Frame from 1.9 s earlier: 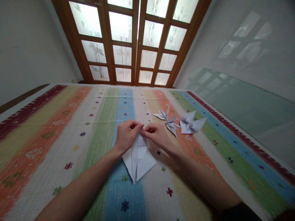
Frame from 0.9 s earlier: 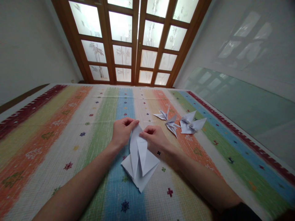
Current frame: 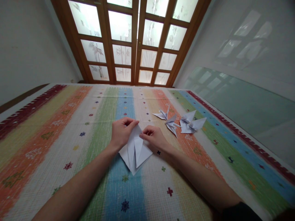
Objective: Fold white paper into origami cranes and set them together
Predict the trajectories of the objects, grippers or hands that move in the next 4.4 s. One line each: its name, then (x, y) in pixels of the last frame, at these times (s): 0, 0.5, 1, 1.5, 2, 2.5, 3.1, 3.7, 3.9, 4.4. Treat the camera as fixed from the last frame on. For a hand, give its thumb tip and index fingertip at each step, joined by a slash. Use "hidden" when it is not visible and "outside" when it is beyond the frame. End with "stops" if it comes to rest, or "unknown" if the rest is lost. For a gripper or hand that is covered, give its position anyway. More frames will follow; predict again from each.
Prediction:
white origami paper: (136, 151) (134, 158) (133, 162) (136, 162) (138, 160) (143, 162) (135, 151) (136, 152) stops
left hand: (138, 121)/(137, 125) (131, 154)/(138, 139) (128, 155)/(137, 143) (128, 160)/(130, 148) (128, 163)/(136, 132) (133, 163)/(130, 163) (133, 156)/(130, 159) (131, 162)/(132, 150) (129, 162)/(130, 161) (133, 160)/(128, 166)
right hand: (140, 136)/(142, 138) (139, 144)/(138, 146) (137, 151)/(134, 148) (138, 143)/(135, 146) (152, 142)/(149, 137) (152, 149)/(145, 145) (144, 157)/(139, 153) (142, 153)/(141, 155) (143, 160)/(139, 155) (142, 154)/(144, 156)

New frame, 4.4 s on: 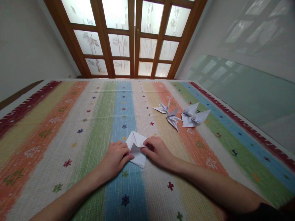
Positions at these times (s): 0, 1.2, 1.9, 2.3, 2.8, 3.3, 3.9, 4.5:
white origami paper: (136, 149) (139, 149) (138, 151) (140, 153) (142, 152) (143, 151) (143, 151) (140, 152)
left hand: (133, 155)/(128, 161) (134, 154)/(134, 142) (134, 149)/(131, 159) (138, 154)/(134, 148) (139, 159)/(140, 150) (141, 163)/(148, 152) (142, 166)/(141, 144) (144, 166)/(139, 142)
right hand: (142, 149)/(144, 151) (140, 143)/(138, 142) (138, 143)/(137, 144) (141, 141)/(140, 143) (146, 141)/(143, 136) (150, 142)/(148, 142) (154, 151)/(147, 140) (138, 163)/(137, 141)

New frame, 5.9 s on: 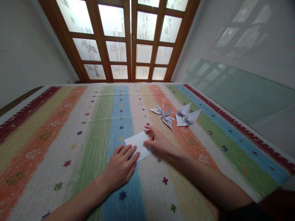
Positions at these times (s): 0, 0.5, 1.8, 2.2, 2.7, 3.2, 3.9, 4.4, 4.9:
white origami paper: (139, 145) (138, 146) (132, 148) (136, 139) (135, 142) (136, 139) (134, 136) stops
left hand: (136, 162)/(140, 155) (137, 161)/(137, 151) (126, 132)/(127, 137) (133, 145)/(132, 132) (135, 154)/(130, 137) (134, 152)/(135, 148) (129, 146)/(127, 148) (127, 141)/(124, 146) (132, 145)/(135, 144)
right hand: (145, 142)/(144, 126) (144, 140)/(143, 133) (138, 142)/(135, 140) (142, 136)/(140, 127) (135, 139)/(133, 127) (145, 152)/(141, 133) (143, 143)/(144, 145) (141, 141)/(144, 142) (141, 139)/(144, 141)

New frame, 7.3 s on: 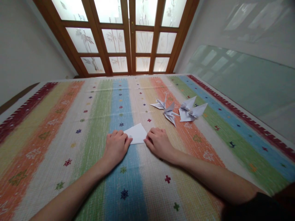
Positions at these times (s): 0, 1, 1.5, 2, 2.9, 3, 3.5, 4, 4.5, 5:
left hand: (131, 138)/(126, 144) (142, 163)/(139, 142) (140, 169)/(138, 143) (130, 141)/(132, 131) (129, 145)/(133, 134) (129, 144)/(133, 134) (131, 147)/(133, 134) (131, 148)/(135, 136) (133, 161)/(136, 143) (133, 176)/(135, 150)
right hand: (145, 139)/(147, 141) (142, 126)/(140, 118) (142, 127)/(137, 126) (145, 144)/(137, 140) (137, 133)/(140, 134) (137, 133)/(140, 134) (136, 133)/(140, 134) (137, 132)/(139, 133) (138, 132)/(139, 132) (146, 131)/(142, 130)

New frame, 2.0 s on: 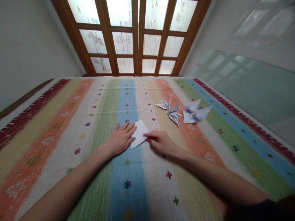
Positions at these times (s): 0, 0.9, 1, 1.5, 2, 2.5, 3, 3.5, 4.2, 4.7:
white origami paper: (140, 134) (138, 133) (138, 133) (138, 132) (137, 131) (137, 128) (139, 130) (137, 129) (137, 130) (137, 131)
left hand: (134, 137)/(137, 128) (133, 141)/(137, 131) (133, 140)/(137, 131) (135, 143)/(137, 131) (135, 144)/(139, 133) (136, 156)/(140, 140) (136, 169)/(138, 147) (137, 170)/(140, 146) (133, 180)/(138, 152) (133, 184)/(139, 153)
right hand: (148, 140)/(141, 137) (141, 130)/(144, 132) (141, 130)/(144, 132) (140, 130)/(143, 132) (142, 129)/(143, 131) (142, 129)/(143, 129) (150, 129)/(146, 128) (134, 163)/(133, 134) (135, 160)/(128, 134) (135, 163)/(128, 134)

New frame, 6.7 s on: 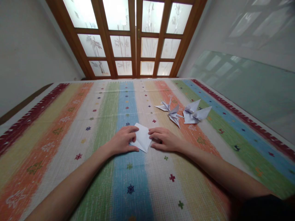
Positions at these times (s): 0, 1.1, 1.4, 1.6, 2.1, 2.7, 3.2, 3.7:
white origami paper: (142, 137) (142, 133) (141, 133) (142, 131) (141, 134) (141, 135) (138, 132) (141, 135)
left hand: (138, 150)/(132, 144) (137, 140)/(137, 143) (138, 139)/(135, 143) (140, 137)/(135, 140) (138, 133)/(134, 138) (137, 149)/(137, 124) (138, 151)/(137, 120) (135, 154)/(145, 139)
right hand: (153, 144)/(150, 141) (155, 142)/(155, 139) (152, 149)/(150, 142) (152, 145)/(151, 137) (150, 143)/(151, 134) (144, 154)/(143, 144) (132, 159)/(131, 134) (136, 156)/(131, 139)

